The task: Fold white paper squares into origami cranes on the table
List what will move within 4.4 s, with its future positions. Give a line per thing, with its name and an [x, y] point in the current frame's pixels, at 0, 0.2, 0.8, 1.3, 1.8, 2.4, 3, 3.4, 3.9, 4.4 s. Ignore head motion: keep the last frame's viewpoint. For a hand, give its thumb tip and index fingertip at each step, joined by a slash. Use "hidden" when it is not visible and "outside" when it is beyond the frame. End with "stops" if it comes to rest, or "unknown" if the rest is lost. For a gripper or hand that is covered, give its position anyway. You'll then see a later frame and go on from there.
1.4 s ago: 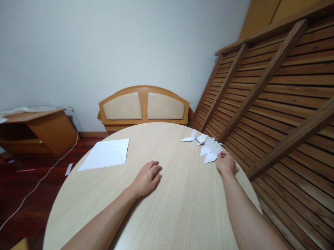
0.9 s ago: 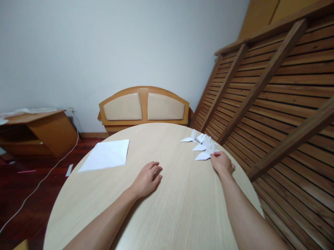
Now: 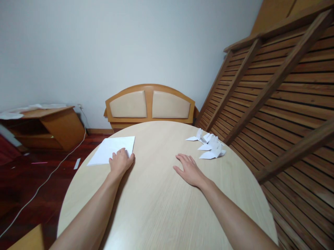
white paper square: [113, 149] [113, 150] [116, 149] [118, 150] [166, 174] [170, 177] [168, 168] [169, 164] [170, 162] [170, 161]
left hand: [132, 154]/[125, 151] [133, 156]/[126, 153] [128, 154]/[128, 154] [123, 151]/[129, 145] [184, 204]/[191, 191] [165, 172]/[167, 162] [159, 166]/[159, 157] [166, 188]/[168, 167] [168, 180]/[167, 165] [161, 175]/[165, 169]
right hand: [175, 166]/[176, 157] [176, 169]/[175, 159] [176, 169]/[175, 160] [176, 169]/[175, 160] [179, 163]/[177, 154] [166, 172]/[168, 159] [172, 192]/[167, 167] [173, 190]/[168, 165] [173, 186]/[169, 166] [180, 175]/[175, 165]

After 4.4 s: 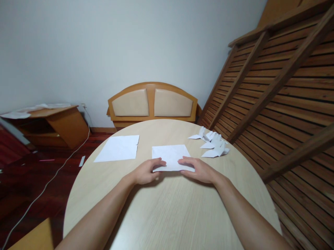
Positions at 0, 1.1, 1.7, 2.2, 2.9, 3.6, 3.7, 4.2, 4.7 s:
left hand: [163, 173]/[166, 167] [167, 169]/[166, 157] [172, 179]/[174, 167] [173, 181]/[172, 167] [166, 181]/[168, 167] [164, 166]/[167, 163] [164, 165]/[165, 156] [163, 167]/[167, 151] [167, 172]/[172, 161]
right hand: [182, 173]/[177, 163] [167, 171]/[165, 156] [175, 166]/[172, 156] [179, 164]/[176, 155] [175, 177]/[170, 166] [178, 166]/[173, 168] [178, 164]/[175, 167] [177, 162]/[182, 145] [167, 173]/[166, 158]

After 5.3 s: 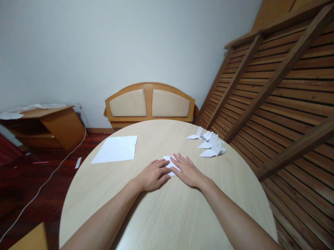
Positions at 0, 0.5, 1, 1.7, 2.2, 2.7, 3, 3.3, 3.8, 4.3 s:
white paper square: [171, 166] [174, 165] [170, 169] [171, 160] [179, 168] [181, 172] [182, 174] [185, 180] [186, 182] [182, 183]
left hand: [170, 178]/[175, 171] [169, 177]/[175, 170] [165, 163]/[167, 150] [158, 154]/[161, 153] [161, 161]/[164, 159] [157, 169]/[167, 165] [159, 167]/[169, 162] [159, 170]/[175, 166] [171, 179]/[177, 165] [168, 168]/[169, 171]
right hand: [172, 168]/[170, 158] [179, 160]/[179, 153] [176, 162]/[170, 159] [183, 155]/[182, 157] [183, 154]/[181, 154] [182, 154]/[178, 155] [181, 154]/[179, 156] [180, 156]/[178, 157] [179, 160]/[177, 156] [175, 166]/[173, 164]

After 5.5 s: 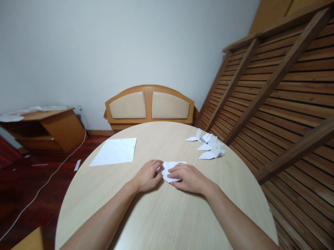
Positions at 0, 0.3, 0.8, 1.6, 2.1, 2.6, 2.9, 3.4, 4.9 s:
white paper square: [171, 171] [168, 170] [166, 169] [168, 169] [168, 170] [165, 166] [168, 166] [168, 168] [174, 184]
left hand: [161, 174]/[165, 170] [164, 176]/[163, 163] [159, 170]/[156, 159] [165, 179]/[165, 163] [164, 180]/[172, 167] [165, 175]/[165, 162] [167, 178]/[168, 164] [165, 175]/[163, 162] [159, 180]/[170, 185]
right hand: [173, 182]/[167, 180] [172, 182]/[166, 179] [175, 181]/[167, 180] [173, 168]/[173, 151] [173, 167]/[170, 160] [166, 176]/[167, 162] [173, 168]/[177, 156] [172, 169]/[176, 157] [175, 172]/[169, 164]

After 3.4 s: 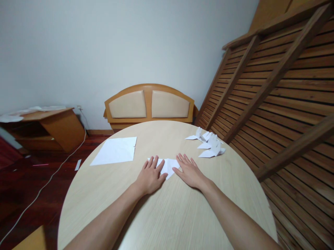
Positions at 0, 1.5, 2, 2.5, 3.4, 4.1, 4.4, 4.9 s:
white paper square: [169, 167] [175, 182] [170, 169] [171, 166] [169, 163] [168, 163] [165, 167] [165, 171]
left hand: [166, 174]/[164, 161] [160, 178]/[170, 184] [167, 176]/[165, 172] [166, 175]/[166, 170] [166, 172]/[167, 166] [158, 160]/[162, 152] [157, 157]/[160, 151] [153, 163]/[160, 157]
right hand: [173, 168]/[176, 156] [176, 170]/[170, 163] [178, 171]/[174, 164] [178, 171]/[175, 164] [174, 165]/[172, 165] [180, 162]/[175, 152] [177, 167]/[169, 159] [170, 176]/[164, 167]

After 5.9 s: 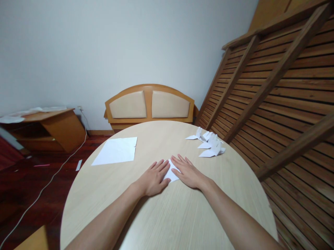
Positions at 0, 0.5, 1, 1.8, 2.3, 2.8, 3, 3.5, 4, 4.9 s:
white paper square: [171, 173] [169, 168] [169, 163] [169, 164] [171, 167] [167, 165] [167, 164] [167, 164] [169, 166] [170, 165]
left hand: [170, 180]/[171, 165] [164, 172]/[165, 161] [164, 169]/[166, 160] [164, 169]/[166, 165] [164, 172]/[171, 167] [163, 170]/[168, 163] [161, 173]/[165, 162] [161, 176]/[164, 168] [160, 170]/[163, 170] [160, 167]/[160, 169]
right hand: [172, 170]/[169, 159] [175, 181]/[169, 164] [173, 174]/[170, 163] [176, 169]/[173, 168] [175, 164]/[177, 166] [169, 175]/[165, 162] unknown

